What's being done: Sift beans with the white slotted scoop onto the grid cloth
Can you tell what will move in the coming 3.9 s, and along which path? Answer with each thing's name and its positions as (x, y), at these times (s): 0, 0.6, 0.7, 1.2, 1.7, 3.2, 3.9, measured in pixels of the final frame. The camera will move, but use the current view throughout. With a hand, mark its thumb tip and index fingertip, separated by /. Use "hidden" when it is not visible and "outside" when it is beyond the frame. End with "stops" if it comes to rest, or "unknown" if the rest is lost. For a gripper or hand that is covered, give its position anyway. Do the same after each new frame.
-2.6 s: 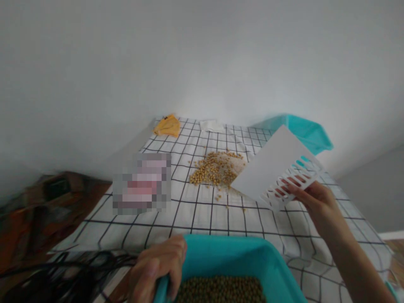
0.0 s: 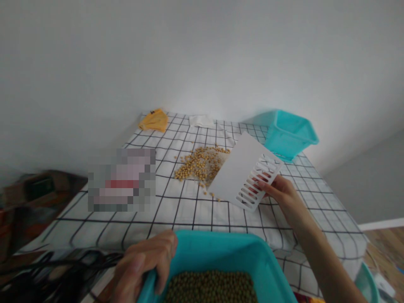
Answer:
white slotted plastic scoop: (245, 172) (237, 175) (237, 175) (238, 175) (237, 177) (254, 192) (249, 193)
teal plastic bin with beans: (215, 271) (213, 271) (213, 272) (214, 273) (214, 274) (231, 277) (233, 278)
left hand: (143, 254)/(155, 298) (143, 252)/(158, 301) (142, 252)/(159, 301) (144, 254)/(156, 299) (144, 253)/(156, 299) (166, 251)/(173, 294) (167, 249)/(176, 300)
right hand: (257, 181)/(253, 181) (251, 186)/(246, 182) (251, 186)/(246, 183) (253, 188)/(248, 185) (252, 189)/(247, 185) (270, 201)/(263, 196) (266, 202)/(258, 198)

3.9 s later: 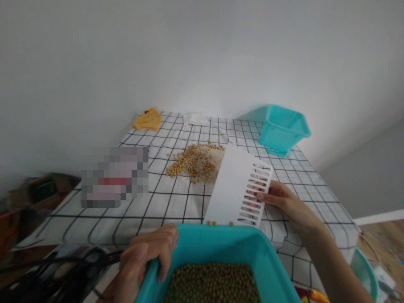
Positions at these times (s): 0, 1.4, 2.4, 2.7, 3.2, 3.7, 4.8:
white slotted plastic scoop: (239, 188) (194, 138) (183, 153) (185, 158) (170, 184) (170, 184) (172, 167)
teal plastic bin with beans: (216, 268) hidden hidden hidden (136, 267) (132, 268) (127, 275)
right hand: (255, 195)/(248, 192) (201, 151)/(202, 151) (193, 165)/(191, 162) (194, 168)/(193, 166) (184, 196)/(180, 188) (186, 195)/(183, 188) (184, 184)/(185, 180)

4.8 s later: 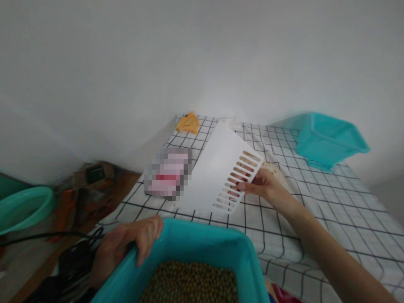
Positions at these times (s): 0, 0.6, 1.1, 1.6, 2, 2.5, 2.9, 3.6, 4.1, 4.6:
white slotted plastic scoop: (222, 171) (218, 172) (203, 182) (194, 180) (203, 184) (272, 152) (275, 157) (268, 160) (265, 161) (262, 165)
teal plastic bin with beans: (189, 265) (184, 265) (171, 264) (169, 264) (170, 265) (214, 267) (240, 267) (240, 263) (238, 263) hidden
left hand: (128, 225)/(137, 268) (125, 224)/(134, 268) (112, 219)/(121, 259) (118, 214)/(120, 258) (113, 215)/(123, 264) (158, 219)/(163, 270) (179, 224)/(188, 274) (176, 233)/(188, 276) (173, 235)/(186, 277) unknown
right hand: (235, 188)/(232, 184) (228, 189)/(225, 182) (215, 199)/(215, 194) (207, 192)/(208, 191) (217, 193)/(216, 192) (283, 158)/(280, 157) (284, 164)/(281, 164) (279, 169)/(275, 168) (277, 173)/(272, 171) (275, 175)/(269, 173)

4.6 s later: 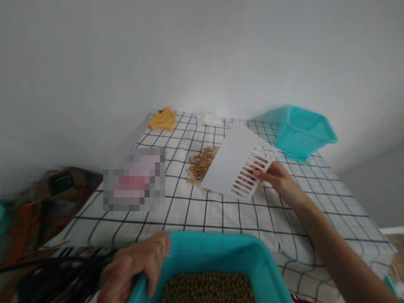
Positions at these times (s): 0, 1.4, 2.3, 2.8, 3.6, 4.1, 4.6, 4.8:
white slotted plastic scoop: (239, 162) (237, 165) (249, 181) (243, 194) (243, 190) (253, 168) (248, 175) (251, 170)
teal plastic bin with beans: hidden (210, 273) (231, 281) (230, 278) (230, 277) (230, 278) (213, 276) (213, 276)
right hand: (251, 172)/(246, 170) (250, 175)/(247, 174) (264, 189)/(259, 189) (262, 197)/(257, 194) (262, 200)/(255, 197) (265, 179)/(261, 177) (263, 184)/(256, 183) (263, 181)/(259, 181)

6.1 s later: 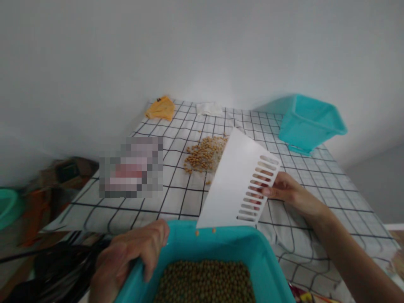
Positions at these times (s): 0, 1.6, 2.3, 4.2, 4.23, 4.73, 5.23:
white slotted plastic scoop: (239, 182) (242, 163) (243, 163) (238, 169) (236, 171) (237, 172) (236, 177)
right hand: (260, 192)/(251, 188) (257, 176)/(254, 178) (257, 177)/(254, 178) (254, 185)/(249, 186) (254, 186)/(248, 186) (253, 189)/(248, 185) (253, 192)/(246, 188)

